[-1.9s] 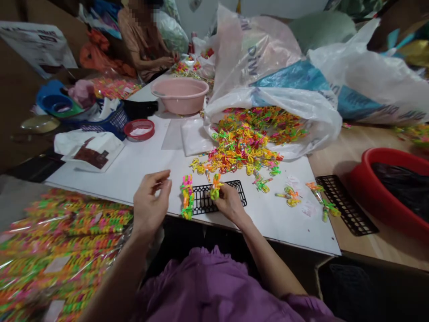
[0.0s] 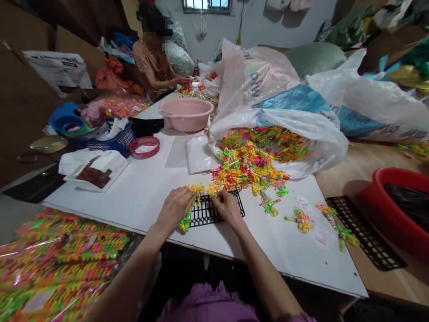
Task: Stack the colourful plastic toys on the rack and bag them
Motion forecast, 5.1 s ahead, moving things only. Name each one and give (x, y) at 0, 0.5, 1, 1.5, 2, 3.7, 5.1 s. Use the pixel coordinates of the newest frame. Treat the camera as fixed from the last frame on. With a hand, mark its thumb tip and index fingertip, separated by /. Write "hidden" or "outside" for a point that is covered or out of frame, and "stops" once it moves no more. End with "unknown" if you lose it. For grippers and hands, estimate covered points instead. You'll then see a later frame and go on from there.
black plastic rack: (212, 209) (217, 210) (217, 210) (217, 210) (224, 214) stops
orange and yellow toy bicycle: (212, 190) (208, 215) (198, 217) hidden hidden hidden hidden
yellow toy bicycle: (198, 190) (198, 190) (198, 190) (205, 192) (222, 207) (224, 212) (212, 198)
left hand: (195, 198)/(196, 197) (188, 223)/(194, 217) (193, 225)/(199, 214) (196, 228)/(201, 224) (194, 226)/(200, 222) (198, 222)/(202, 221) (204, 203)/(209, 199)
right hand: (214, 197)/(214, 199) (202, 223)/(199, 221) (201, 224)/(195, 220) (205, 202)/(208, 204) (213, 214)/(214, 214) (209, 217)/(207, 212) (208, 207)/(205, 205)

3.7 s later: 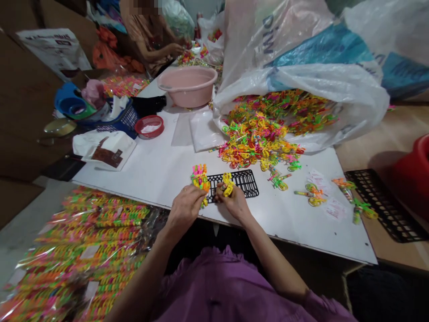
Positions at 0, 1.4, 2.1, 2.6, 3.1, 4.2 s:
black plastic rack: (228, 187) (228, 187) (229, 192) (223, 199) stops
yellow toy bicycle: (228, 184) (216, 171) (209, 172) (203, 168) stops
left hand: (204, 195)/(208, 194) (209, 178)/(214, 174) (208, 183)/(211, 182) (203, 196)/(208, 195) (205, 196)/(211, 195) (205, 188)/(210, 186)
right hand: (216, 191)/(214, 187) (215, 182)/(212, 180) (212, 187)/(209, 186) (213, 153)/(211, 153) (208, 157)/(207, 156) (226, 143)/(224, 144)

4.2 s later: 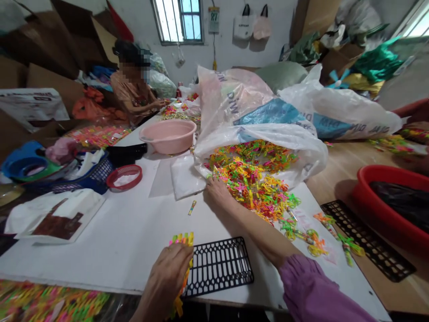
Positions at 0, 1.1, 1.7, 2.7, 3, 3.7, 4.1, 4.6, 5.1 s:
black plastic rack: (212, 267) (205, 249) (209, 247) (215, 252) stops
green and yellow toy bicycle: (214, 175) (203, 228) (208, 248) (192, 255) hidden hidden hidden hidden hidden
pink and orange toy bicycle: hidden hidden (225, 205) (224, 198) (214, 217) (200, 239) (197, 234) (194, 229) (193, 228)
left hand: (188, 255)/(195, 250) (203, 228)/(197, 219) (184, 264)/(189, 254) (193, 274)/(199, 266) (195, 237)/(197, 234) (201, 241)/(199, 227) (200, 240)/(199, 226) (196, 239)/(199, 234) (197, 235)/(200, 231)
right hand: (209, 189)/(208, 190) (205, 240)/(207, 235) (196, 254)/(196, 252) (233, 207)/(230, 206) (222, 220)/(225, 219) (201, 242)/(196, 241) (199, 241)/(196, 237) stops

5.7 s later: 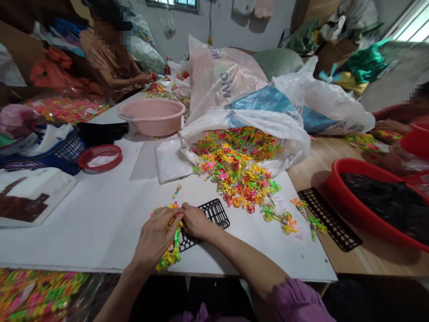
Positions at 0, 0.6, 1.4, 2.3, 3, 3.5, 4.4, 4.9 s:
black plastic rack: (198, 224) (194, 237) (188, 232) (181, 223) (187, 237) (189, 234) (187, 243) (181, 233)
yellow toy bicycle: hidden (228, 176) (192, 229) (175, 231) hidden hidden hidden hidden
green and yellow toy bicycle: hidden hidden hidden hidden hidden hidden (191, 185) (191, 196)
left hand: (181, 216)/(182, 212) (177, 226)/(178, 222) (173, 212)/(173, 213) (176, 241)/(179, 234) (160, 223)/(165, 219) (168, 225)/(169, 219) (171, 230)/(174, 226) (167, 220)/(170, 219)
right hand: (180, 220)/(177, 217) (234, 181)/(231, 182) (186, 238)/(182, 236) (181, 242)/(176, 243) (173, 223)/(171, 223) (173, 226)/(171, 226) (199, 199)/(196, 195) (202, 199)/(202, 198)

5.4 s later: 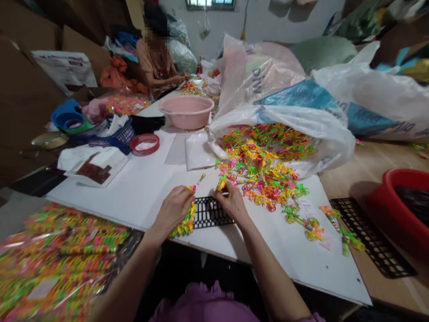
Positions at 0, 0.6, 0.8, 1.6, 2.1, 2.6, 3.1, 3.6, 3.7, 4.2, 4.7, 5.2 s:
black plastic rack: (206, 212) (206, 212) (206, 212) (215, 215) (206, 206) stops
green and yellow toy bicycle: (221, 185) (209, 196) (199, 191) (205, 190) (205, 190) hidden hidden hidden hidden hidden hidden hidden
pink and red toy bicycle: hidden hidden hidden (232, 179) (224, 186) (212, 206) (213, 211) (196, 211) (196, 213) (193, 234) (193, 234) hidden
pink and green toy bicycle: hidden hidden hidden hidden hidden (225, 170) (225, 170) (225, 170) (225, 170) (225, 173) (215, 203) (204, 201)
left hand: (194, 195)/(196, 193) (186, 206)/(190, 200) (193, 196)/(199, 192) (205, 201)/(205, 202) (203, 197)/(201, 200) (218, 205)/(215, 198) (190, 215)/(192, 207) (199, 221)/(202, 217) (198, 225)/(202, 223) (198, 203)/(200, 202) (201, 204)/(205, 203) (205, 206)/(205, 199)
right hand: (216, 193)/(217, 191) (203, 202)/(202, 201) (203, 199)/(199, 197) (214, 200)/(211, 199) (231, 191)/(232, 191) (210, 222)/(213, 219) (203, 217)/(202, 214) (199, 224)/(197, 220) (200, 227)/(197, 225) (233, 179)/(234, 178) (209, 207)/(210, 209) (205, 208)/(202, 206)

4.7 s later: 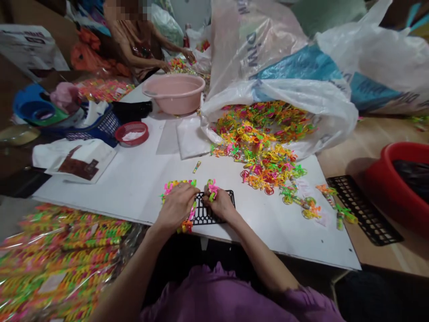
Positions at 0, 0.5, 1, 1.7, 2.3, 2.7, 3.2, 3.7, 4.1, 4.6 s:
black plastic rack: (204, 208) (204, 208) (202, 204) (200, 202) (198, 198) (193, 201) (195, 200) (195, 200) (199, 199) (198, 198)
pink and green toy bicycle: (211, 190) (200, 188) (196, 183) (196, 181) hidden hidden hidden hidden hidden hidden
pink and yellow toy bicycle: hidden hidden hidden (221, 166) (220, 172) (214, 190) (195, 205) (194, 213) hidden hidden
orange and green toy bicycle: (218, 150) (218, 150) (218, 150) (218, 150) (218, 150) (218, 150) (218, 150) (219, 152) (213, 164) (207, 178)
left hand: (197, 191)/(201, 191) (201, 193)/(200, 186) (196, 192)/(200, 191) (195, 191)/(199, 190) (193, 180)/(194, 180) (186, 189)/(190, 185) (196, 214)/(196, 203) (196, 200)/(196, 189) (195, 185)/(196, 184) (194, 184)/(199, 181)
right hand: (205, 194)/(206, 195) (202, 194)/(198, 193) (199, 197)/(198, 196) (227, 171)/(225, 171) (221, 178)/(223, 179) (206, 198)/(204, 195) (198, 211)/(194, 208) (223, 165)/(219, 164) (220, 166)/(221, 166) (200, 188)/(200, 186)

